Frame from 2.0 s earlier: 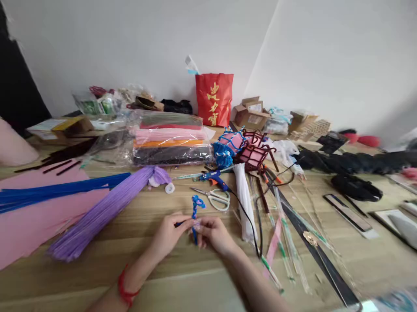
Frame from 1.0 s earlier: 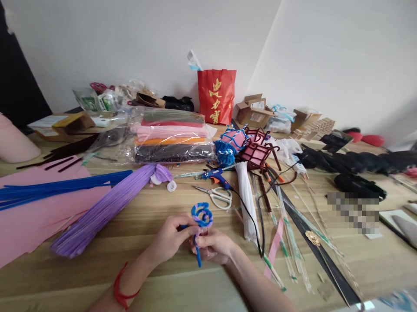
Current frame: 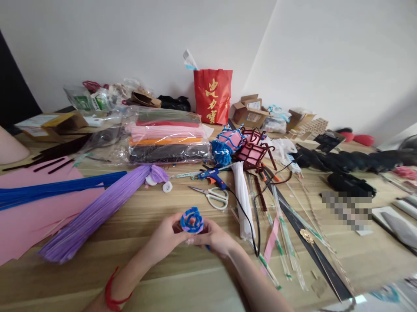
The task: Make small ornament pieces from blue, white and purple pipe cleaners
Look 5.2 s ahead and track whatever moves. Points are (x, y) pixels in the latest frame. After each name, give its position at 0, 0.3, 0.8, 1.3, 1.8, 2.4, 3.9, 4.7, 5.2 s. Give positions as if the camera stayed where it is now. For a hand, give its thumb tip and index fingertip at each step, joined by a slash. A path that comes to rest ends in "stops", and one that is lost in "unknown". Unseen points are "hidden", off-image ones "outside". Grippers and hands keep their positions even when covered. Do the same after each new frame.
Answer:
blue and purple twisted pipe cleaner piece: (193, 223) (192, 217) (182, 225) (185, 230) (192, 222) (203, 218) (205, 212) stops
left hand: (196, 232)/(198, 221) (195, 228)/(196, 220) (192, 233)/(189, 219) (197, 233)/(199, 227) (194, 237)/(198, 228) (192, 227)/(193, 217) (193, 218)/(194, 219) (189, 221)/(189, 228) (188, 229)/(200, 227)
right hand: (186, 246)/(186, 231) (187, 241)/(187, 230) (188, 239)/(192, 228) (193, 231)/(191, 235) (193, 226)/(196, 237) (198, 219)/(204, 226) (198, 215)/(200, 223) (197, 216)/(199, 226) (200, 215)/(203, 222)

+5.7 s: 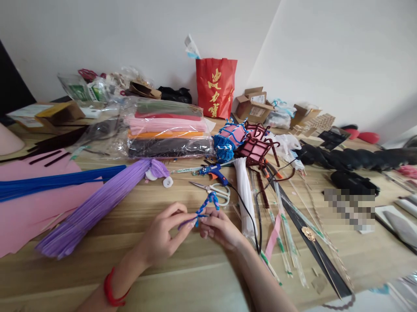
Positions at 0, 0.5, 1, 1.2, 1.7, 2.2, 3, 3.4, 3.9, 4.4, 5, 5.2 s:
blue and purple twisted pipe cleaner piece: (205, 207) (205, 222) (204, 226) (199, 236) (199, 227) (200, 226) (183, 208) (185, 205) (191, 208) (193, 213) (199, 211) (197, 212)
left hand: (191, 225)/(199, 220) (193, 216)/(196, 210) (197, 228)/(204, 219) (197, 225)/(200, 229) (194, 225)/(199, 226) (195, 223)/(196, 228) (191, 209)/(189, 221) (186, 211)/(186, 221) (191, 213)/(184, 224) (194, 218)/(186, 230) (195, 219)/(190, 233) (192, 216)/(188, 228)
right hand: (202, 220)/(200, 218) (195, 227)/(196, 226) (192, 230)/(193, 232) (192, 235)/(196, 235) (195, 241)/(196, 240) (194, 237)/(200, 242) (194, 225)/(191, 236) (194, 223)/(191, 226) (198, 214)/(193, 220) (190, 243)/(189, 239) (189, 232)/(189, 236) (190, 230)/(188, 229)

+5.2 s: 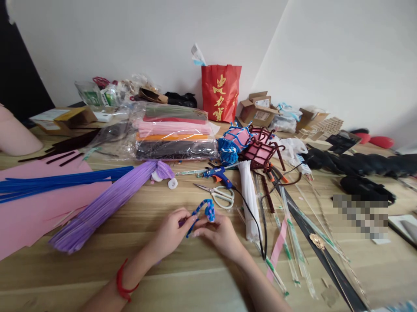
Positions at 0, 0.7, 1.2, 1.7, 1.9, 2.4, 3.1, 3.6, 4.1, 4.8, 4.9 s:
blue and purple twisted pipe cleaner piece: (201, 212) (206, 211) (206, 211) (205, 211) (202, 209) (206, 211) (208, 208) (206, 203) (198, 204) (198, 199) (198, 199)
left hand: (196, 216)/(192, 229) (206, 233)/(215, 227) (206, 231)/(208, 233) (205, 234)/(200, 242) (204, 229)/(200, 235) (202, 227)/(194, 240) (199, 230)/(193, 247) (200, 235)/(200, 240) (200, 236)/(197, 231) (198, 224)/(193, 235) (196, 220)/(190, 233)
right hand: (194, 230)/(192, 229) (202, 214)/(205, 230) (200, 217)/(199, 229) (201, 219)/(203, 238) (204, 217)/(207, 234) (203, 223)/(207, 239) (200, 227)/(204, 240) (200, 217)/(206, 233) (200, 218)/(193, 223) (198, 219)/(191, 220) (199, 217)/(192, 219)

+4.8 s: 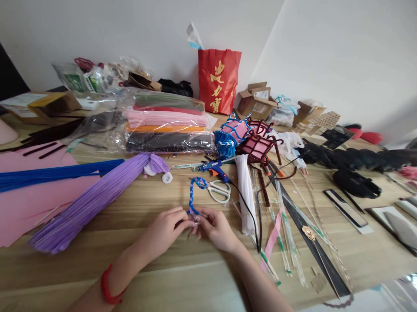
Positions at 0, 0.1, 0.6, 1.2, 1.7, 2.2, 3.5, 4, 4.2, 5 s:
blue and purple twisted pipe cleaner piece: (194, 196) (193, 196) (192, 199) (195, 199) (203, 204) (205, 203) (196, 199) (202, 197) (205, 198) (210, 210)
left hand: (193, 221)/(188, 232) (192, 218)/(185, 230) (190, 211)/(186, 223) (192, 212)/(192, 220) (199, 219)/(197, 235) (197, 219)/(192, 236) (195, 217)/(194, 224) (195, 213)/(197, 219) (195, 214)/(198, 217) (191, 226)/(202, 227)
right hand: (194, 216)/(186, 217) (195, 215)/(187, 216) (190, 223)/(184, 222) (198, 219)/(191, 227) (198, 228)/(192, 234) (192, 230)/(189, 233) (194, 217)/(194, 227) (202, 210)/(202, 220) (203, 207)/(205, 215) (199, 210)/(206, 220)

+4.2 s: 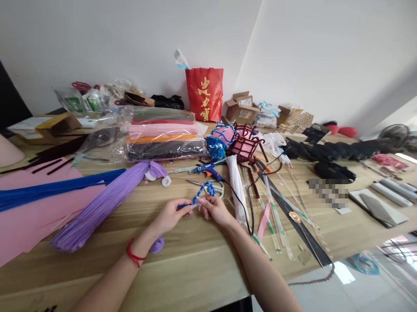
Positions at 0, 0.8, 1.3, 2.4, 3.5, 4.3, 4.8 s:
blue and purple twisted pipe cleaner piece: (201, 193) (206, 203) (202, 192) (200, 192) (199, 196) (201, 191) (199, 196)
left hand: (193, 207)/(196, 211) (190, 218)/(200, 219) (189, 209)/(196, 212) (188, 205)/(192, 208) (192, 214)/(196, 225) (192, 207)/(190, 221) (196, 208)/(191, 219)
right hand: (200, 200)/(202, 209) (197, 204)/(204, 213) (199, 201)/(198, 206) (199, 205)/(195, 206) (197, 210)/(193, 212) (199, 202)/(198, 207) (196, 205)/(194, 210)

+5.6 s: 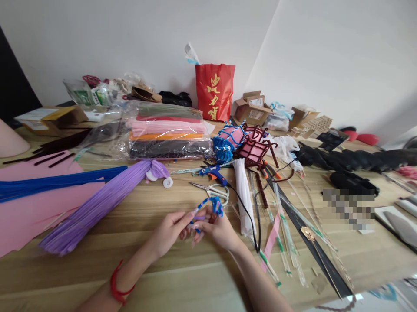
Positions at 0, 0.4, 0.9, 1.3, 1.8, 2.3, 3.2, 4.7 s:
blue and purple twisted pipe cleaner piece: (205, 208) (203, 210) (196, 197) (193, 192) (192, 193) (194, 194) (188, 194) (204, 202)
left hand: (195, 215)/(193, 231) (195, 220)/(187, 234) (193, 214)/(193, 227) (191, 212)/(187, 225) (188, 205)/(187, 218) (186, 204)/(187, 226) (195, 217)/(193, 227) (199, 224)/(198, 232)
right hand: (195, 226)/(195, 221) (190, 230)/(195, 222) (192, 226)/(197, 218) (195, 219)/(196, 210) (199, 227)/(187, 212) (203, 219)/(189, 212) (197, 214)/(196, 216) (198, 213)/(196, 218)

